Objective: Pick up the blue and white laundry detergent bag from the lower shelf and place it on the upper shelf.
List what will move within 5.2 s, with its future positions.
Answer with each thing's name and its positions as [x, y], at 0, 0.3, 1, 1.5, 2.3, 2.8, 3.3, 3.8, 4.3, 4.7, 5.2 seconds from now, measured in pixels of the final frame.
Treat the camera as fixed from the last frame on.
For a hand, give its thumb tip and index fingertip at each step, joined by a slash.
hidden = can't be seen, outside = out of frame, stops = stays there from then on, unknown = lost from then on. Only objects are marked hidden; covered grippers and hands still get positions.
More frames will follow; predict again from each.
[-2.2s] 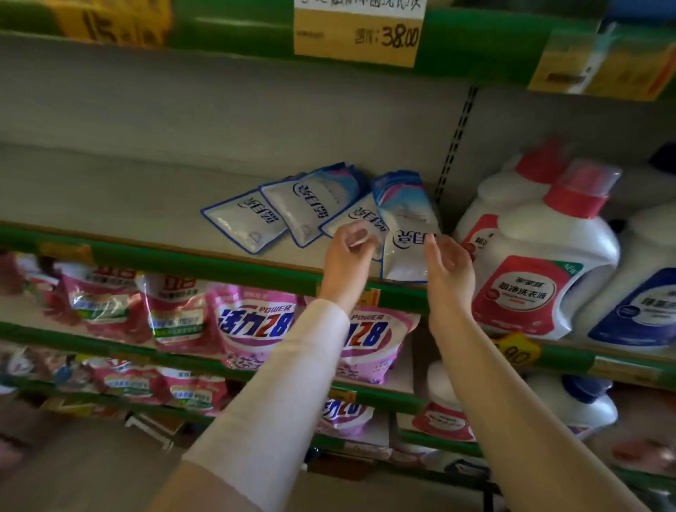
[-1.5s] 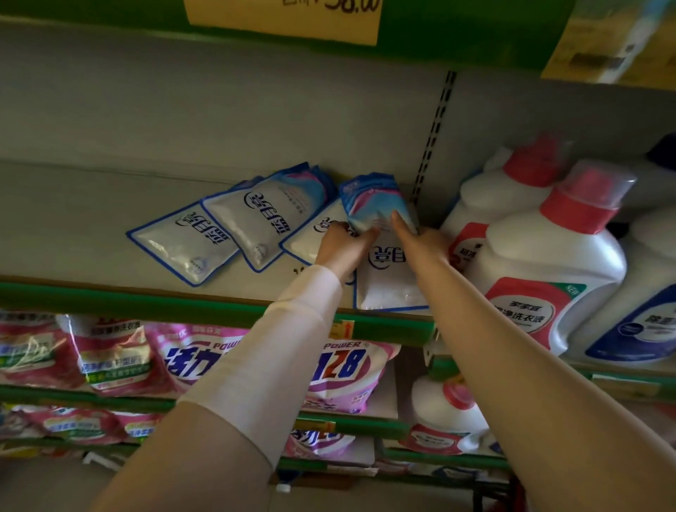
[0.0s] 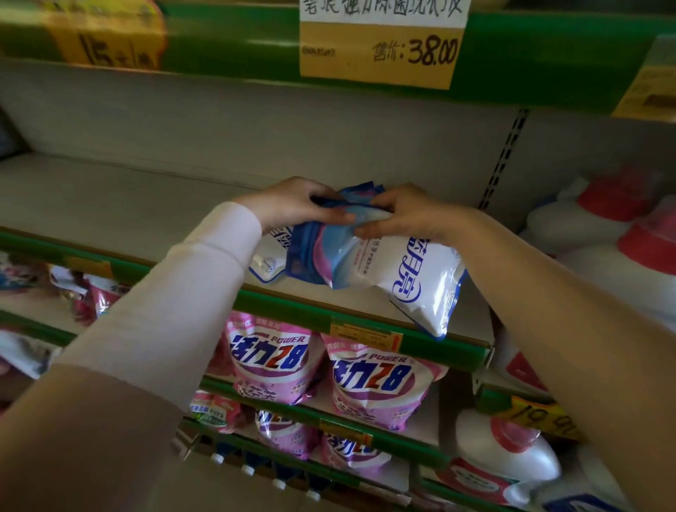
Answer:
blue and white detergent pouch: [375, 257] [376, 273] [302, 234] [218, 236] outside hidden hidden hidden hidden hidden hidden
left hand: [356, 216]/[358, 202] [349, 263]/[351, 246] [284, 224]/[281, 211] [173, 260]/[183, 251] outside unknown
right hand: [349, 230]/[355, 221] [350, 255]/[356, 242] [356, 222]/[335, 253] [231, 204]/[230, 209] outside unknown

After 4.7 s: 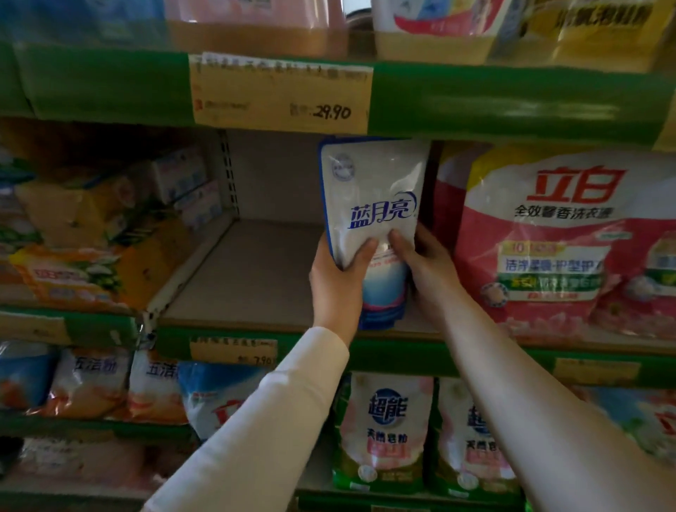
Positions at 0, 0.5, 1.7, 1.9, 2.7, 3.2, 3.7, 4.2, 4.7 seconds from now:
blue and white detergent pouch: [373, 229] [385, 229] [389, 230] [389, 228] [376, 299] hidden hidden hidden hidden
left hand: [374, 238]/[355, 219] [388, 271]/[352, 241] [363, 257]/[352, 238] [358, 256]/[330, 233] outside unknown
right hand: [388, 234]/[388, 217] [409, 235]/[392, 234] [406, 250]/[405, 242] [413, 249]/[411, 246] outside unknown

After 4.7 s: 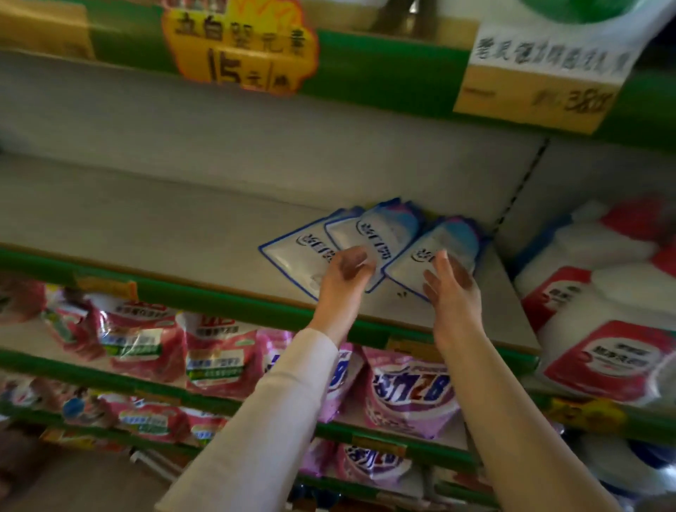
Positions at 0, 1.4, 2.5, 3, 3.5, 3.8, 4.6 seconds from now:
blue and white detergent pouch: [435, 253] [444, 251] [189, 263] outside outside outside hidden
left hand: [372, 262]/[368, 247] [426, 224]/[424, 238] [47, 274]/[113, 252] outside outside unknown
right hand: [437, 249]/[440, 255] [457, 246]/[455, 246] [222, 250]/[216, 240] outside outside unknown

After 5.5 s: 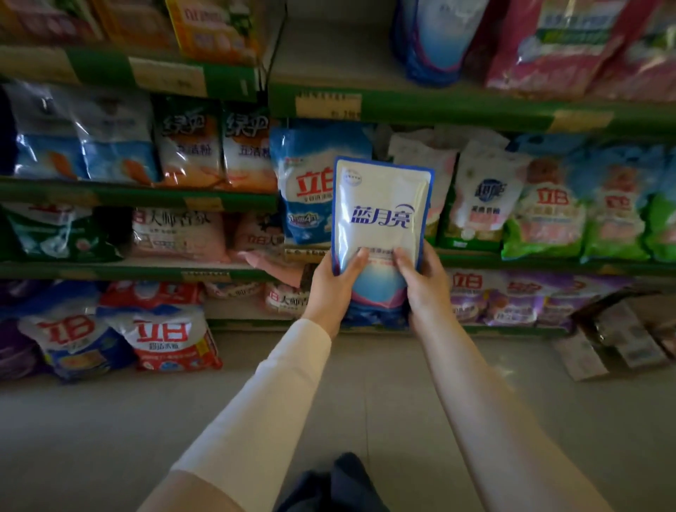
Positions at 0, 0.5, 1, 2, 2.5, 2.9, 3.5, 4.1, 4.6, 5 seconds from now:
blue and white detergent pouch: [380, 239] [363, 124] [363, 25] outside outside [339, 6] [343, 16] [343, 16] hidden hidden
left hand: [366, 249]/[359, 239] [352, 97]/[345, 95] outside outside outside outside outside [423, 224]/[426, 217] [473, 467]/[474, 457] outside
right hand: [392, 248]/[401, 234] [383, 93]/[390, 81] outside outside outside outside outside/[382, 4] [447, 253]/[455, 255] outside outside

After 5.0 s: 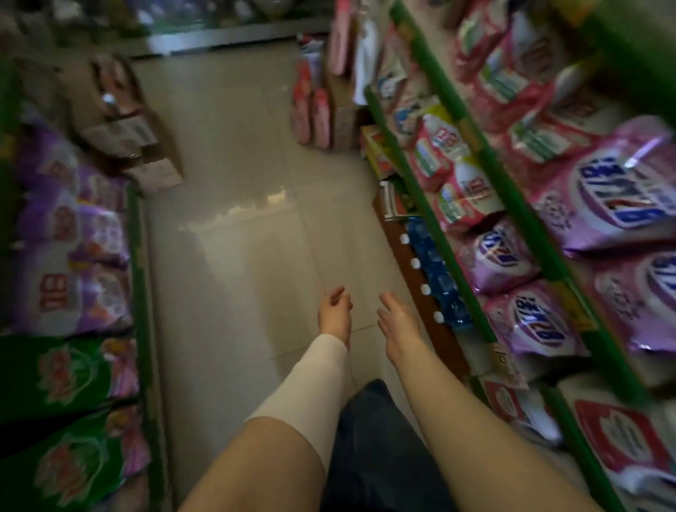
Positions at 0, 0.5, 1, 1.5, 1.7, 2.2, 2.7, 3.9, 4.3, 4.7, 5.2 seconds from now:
blue and white detergent pouch: hidden outside outside outside outside outside outside [452, 103] [279, 194] [63, 317] outside
left hand: [348, 295]/[345, 287] [596, 238]/[597, 227] outside outside outside outside outside [452, 121]/[430, 113] [278, 210]/[262, 204] [69, 329]/[59, 331] outside
right hand: [382, 292]/[385, 293] [636, 253]/[621, 246] outside outside outside outside outside [467, 110]/[460, 106] [293, 199]/[293, 192] [91, 312]/[93, 299] outside

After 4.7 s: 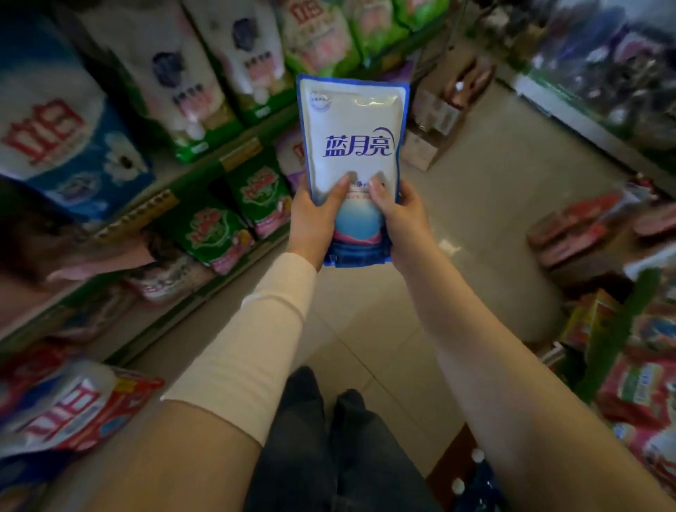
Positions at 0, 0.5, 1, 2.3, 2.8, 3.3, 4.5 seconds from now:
blue and white detergent pouch: [354, 171] [210, 54] outside outside outside outside hidden
left hand: [350, 179]/[339, 174] [207, 74]/[195, 63] outside outside outside outside [301, 220]/[306, 221]
right hand: [365, 184]/[370, 179] [232, 72]/[235, 66] outside outside outside outside [340, 238]/[341, 241]

